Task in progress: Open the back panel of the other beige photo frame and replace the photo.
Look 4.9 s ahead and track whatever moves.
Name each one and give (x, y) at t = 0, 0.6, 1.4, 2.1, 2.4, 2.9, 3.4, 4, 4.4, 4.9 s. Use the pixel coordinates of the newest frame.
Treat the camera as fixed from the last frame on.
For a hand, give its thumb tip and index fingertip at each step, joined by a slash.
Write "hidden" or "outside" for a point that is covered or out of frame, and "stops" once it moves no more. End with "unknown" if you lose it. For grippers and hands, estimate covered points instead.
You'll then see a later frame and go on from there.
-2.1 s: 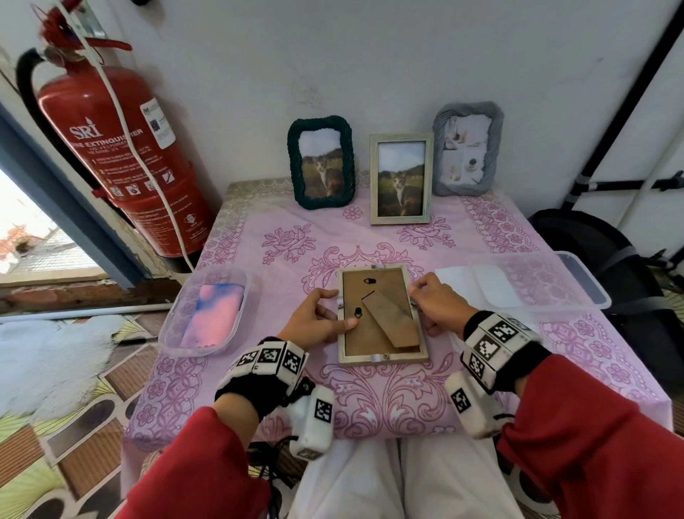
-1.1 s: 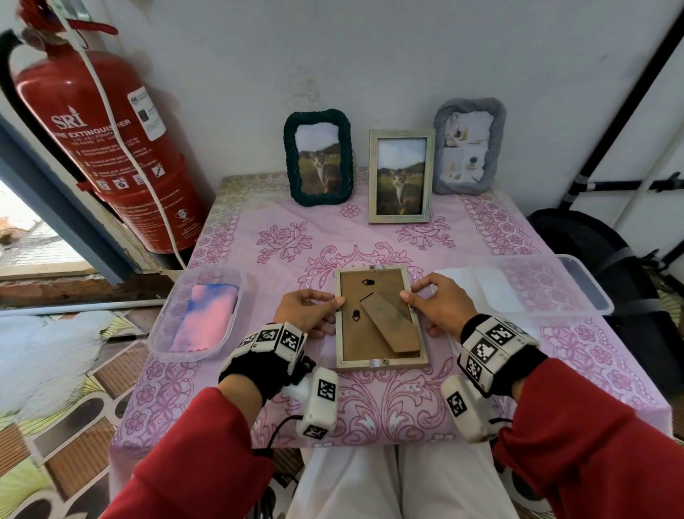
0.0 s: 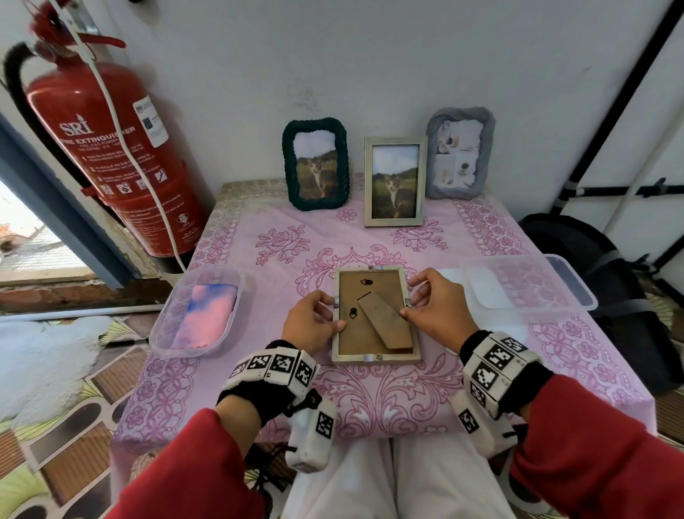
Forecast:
left hand: (343, 320)/(334, 304) (341, 319)/(336, 306) (341, 308)/(333, 297) (344, 307)/(332, 297) (345, 302)/(334, 296) (342, 302)/(334, 293) (340, 303)/(343, 293) (342, 305)/(346, 299) stops
right hand: (403, 312)/(411, 288) (403, 311)/(405, 287) (404, 311)/(406, 289) (402, 312)/(404, 288) (402, 311)/(405, 282) (401, 311)/(403, 280) (401, 310)/(399, 287) (401, 307)/(397, 301) (404, 307)/(397, 301) (409, 310)/(399, 306)

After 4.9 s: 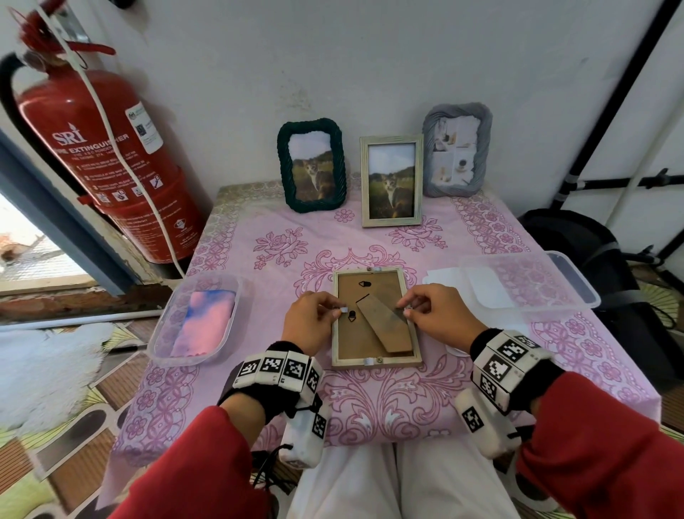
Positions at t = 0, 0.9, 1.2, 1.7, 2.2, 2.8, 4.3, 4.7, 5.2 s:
left hand: (340, 308)/(344, 305) (367, 356)/(332, 293) (369, 364)/(333, 291) (367, 359)/(329, 288) (370, 356)/(330, 289) (373, 357)/(330, 288) (377, 346)/(332, 289) (363, 330)/(331, 290) (340, 331)/(335, 317)
right hand: (409, 311)/(399, 308) (397, 285)/(385, 265) (392, 285)/(377, 259) (395, 284)/(376, 261) (399, 286)/(381, 269) (398, 287)/(377, 273) (399, 285)/(376, 278) (385, 285)/(375, 277) (379, 313)/(377, 283)

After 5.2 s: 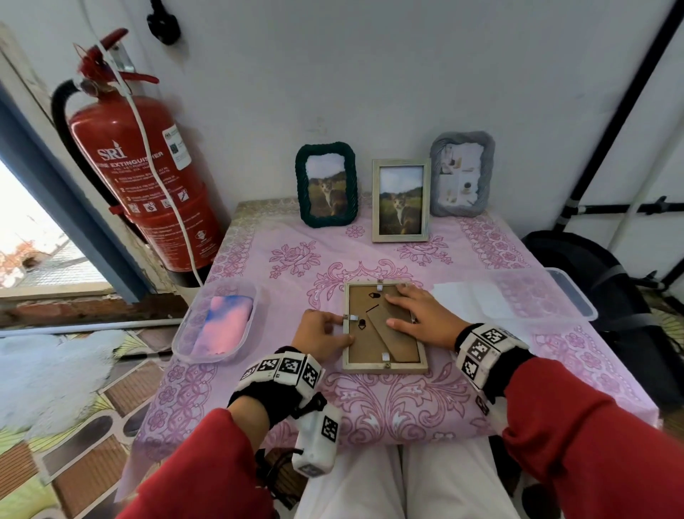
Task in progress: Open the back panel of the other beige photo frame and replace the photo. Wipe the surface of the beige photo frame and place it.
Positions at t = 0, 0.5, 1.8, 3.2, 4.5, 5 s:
beige photo frame with still-life picture: (384, 326) (383, 307) (396, 241) (365, 301) (372, 322) (373, 323)
left hand: (351, 337)/(346, 324) (355, 305)/(344, 277) (368, 272)/(377, 244) (346, 305)/(333, 270) (276, 285)/(279, 275) (236, 342)/(235, 317)
right hand: (387, 322)/(385, 294) (391, 308)/(392, 281) (412, 225)/(434, 205) (391, 314)/(398, 263) (393, 332)/(398, 289) (394, 333)/(397, 289)

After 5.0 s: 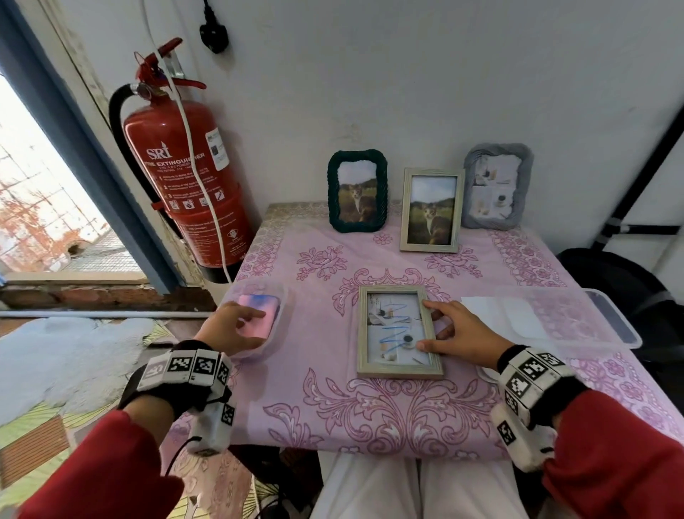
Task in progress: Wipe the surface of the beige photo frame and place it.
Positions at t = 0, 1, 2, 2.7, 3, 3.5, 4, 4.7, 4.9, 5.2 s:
pink and blue cloth: (258, 316) (340, 266) (402, 318) (382, 318) (390, 296) (386, 317) (379, 298) (377, 293) (372, 321) (391, 305)
left hand: (262, 339)/(262, 315) (332, 272)/(337, 259) (382, 345)/(372, 292) (370, 367)/(375, 295) stops
right hand: (419, 344)/(424, 299) (419, 343)/(417, 303) (413, 310)/(412, 286) (393, 351)/(398, 361) (404, 320)/(401, 326) (399, 345)/(391, 344) (394, 335)/(380, 328) (393, 321)/(388, 321) (382, 350)/(380, 353) (410, 323)/(405, 329)

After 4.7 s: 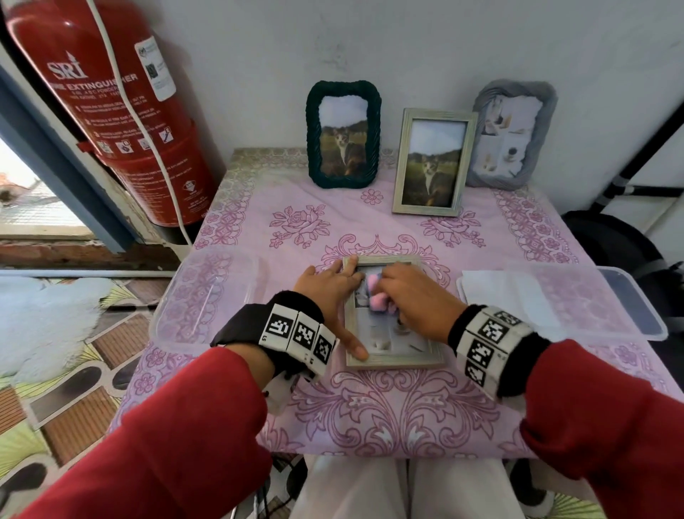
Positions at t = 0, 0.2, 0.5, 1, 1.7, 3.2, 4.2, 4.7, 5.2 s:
pink and blue cloth: (378, 293) (372, 335) (399, 309) (385, 335) (370, 312) (373, 299) (395, 291) (406, 303) (404, 304)
left hand: (363, 359)/(363, 276) (361, 358)/(362, 275) (361, 358)/(364, 273) (362, 359)/(364, 272) (363, 358)/(364, 272) (363, 358)/(368, 275) (362, 358)/(365, 270) (385, 327)/(377, 276) (391, 302)/(382, 277)
right hand: (385, 303)/(378, 302) (373, 342)/(369, 341) (406, 306)/(399, 311) (396, 341)/(382, 337) (390, 323)/(366, 319) (386, 311)/(377, 311) (398, 299)/(384, 294) (406, 293)/(411, 271) (410, 290)/(408, 266)

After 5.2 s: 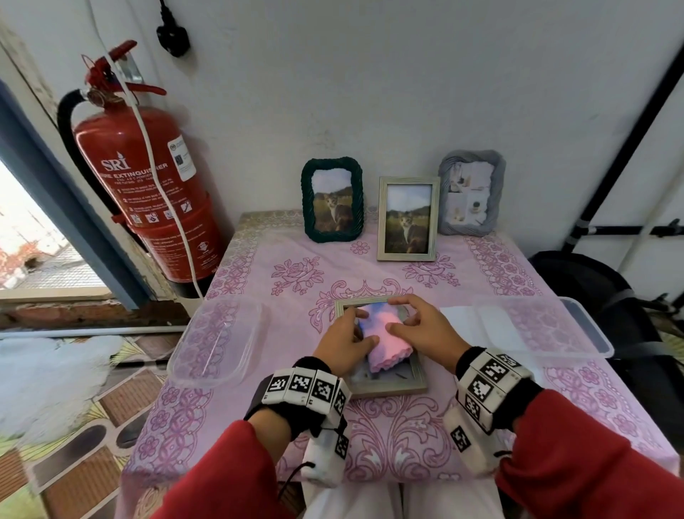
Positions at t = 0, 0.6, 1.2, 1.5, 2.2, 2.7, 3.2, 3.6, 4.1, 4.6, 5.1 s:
pink and blue cloth: (385, 336) (384, 325) (295, 297) (227, 305) (227, 346) (231, 345) (220, 347) stops
left hand: (376, 336)/(368, 315) (373, 329)/(370, 299) (287, 300)/(289, 272) (218, 311)/(225, 280) (228, 344)/(230, 314) (237, 337)/(237, 311) (292, 321)/(298, 295) (344, 337)/(333, 317) (356, 351)/(335, 335) (356, 353)/(338, 335) (357, 356)/(340, 328)
right hand: (391, 324)/(388, 304) (399, 322)/(388, 287) (394, 344)/(406, 318) (395, 345)/(406, 319) (397, 345)/(399, 322) (398, 345)/(397, 322) (396, 344)/(395, 323) (396, 344)/(394, 322) (396, 343)/(395, 322) (396, 345)/(398, 318) (401, 342)/(409, 301)

